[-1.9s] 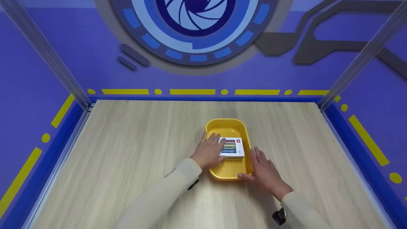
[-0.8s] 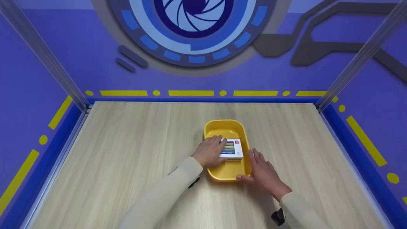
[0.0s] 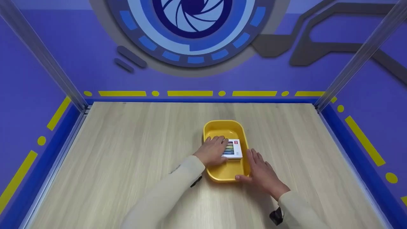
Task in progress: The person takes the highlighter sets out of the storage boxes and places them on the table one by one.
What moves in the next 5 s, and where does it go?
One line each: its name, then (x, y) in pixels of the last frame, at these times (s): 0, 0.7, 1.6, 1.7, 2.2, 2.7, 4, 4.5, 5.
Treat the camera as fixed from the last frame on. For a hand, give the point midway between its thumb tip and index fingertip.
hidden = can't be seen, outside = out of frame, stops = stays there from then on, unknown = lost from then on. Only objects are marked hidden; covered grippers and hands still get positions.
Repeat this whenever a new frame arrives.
white highlighter set box: (226, 149) (226, 149) (225, 148) (225, 148) (218, 145) (212, 142) (205, 139) (201, 138) (198, 138)
left hand: (230, 151) (230, 151) (229, 152) (229, 151) (222, 149) (216, 146) (211, 142) (207, 141) (203, 140)

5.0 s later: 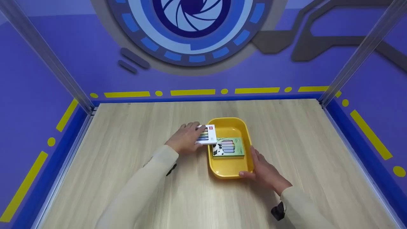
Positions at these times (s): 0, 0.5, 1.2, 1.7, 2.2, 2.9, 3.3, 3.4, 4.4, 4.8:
white highlighter set box: (201, 135) (198, 134) (192, 133) (188, 135) stops
left hand: (207, 137) (203, 137) (197, 136) stops

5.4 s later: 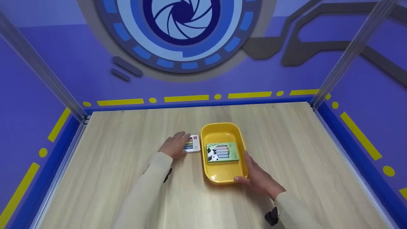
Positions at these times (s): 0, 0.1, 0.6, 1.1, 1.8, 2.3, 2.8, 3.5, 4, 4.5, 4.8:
left hand: (191, 146) (191, 146) (196, 147) (199, 146) (207, 145) (214, 146) (218, 148) (219, 150) (221, 152) stops

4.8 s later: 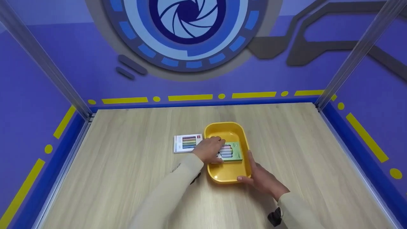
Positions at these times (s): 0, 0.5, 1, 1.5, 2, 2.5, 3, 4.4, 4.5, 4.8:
green panda highlighter set box: (226, 152) (226, 152) (226, 151) (226, 152) (228, 152) (226, 153) (227, 152) (220, 152) stops
left hand: (227, 153) (227, 154) (227, 154) (228, 154) (229, 155) (227, 155) (228, 154) (220, 155) stops

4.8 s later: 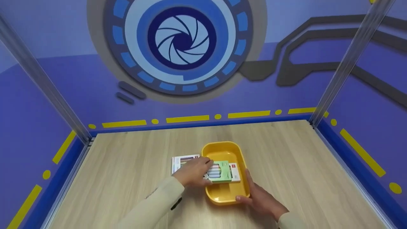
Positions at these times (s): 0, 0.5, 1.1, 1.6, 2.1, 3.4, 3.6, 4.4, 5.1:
green panda highlighter set box: (214, 172) (208, 171) (201, 172) (195, 174) (187, 173) (187, 181) stops
left hand: (215, 174) (209, 174) (203, 174) (196, 176) (188, 177) (191, 184) stops

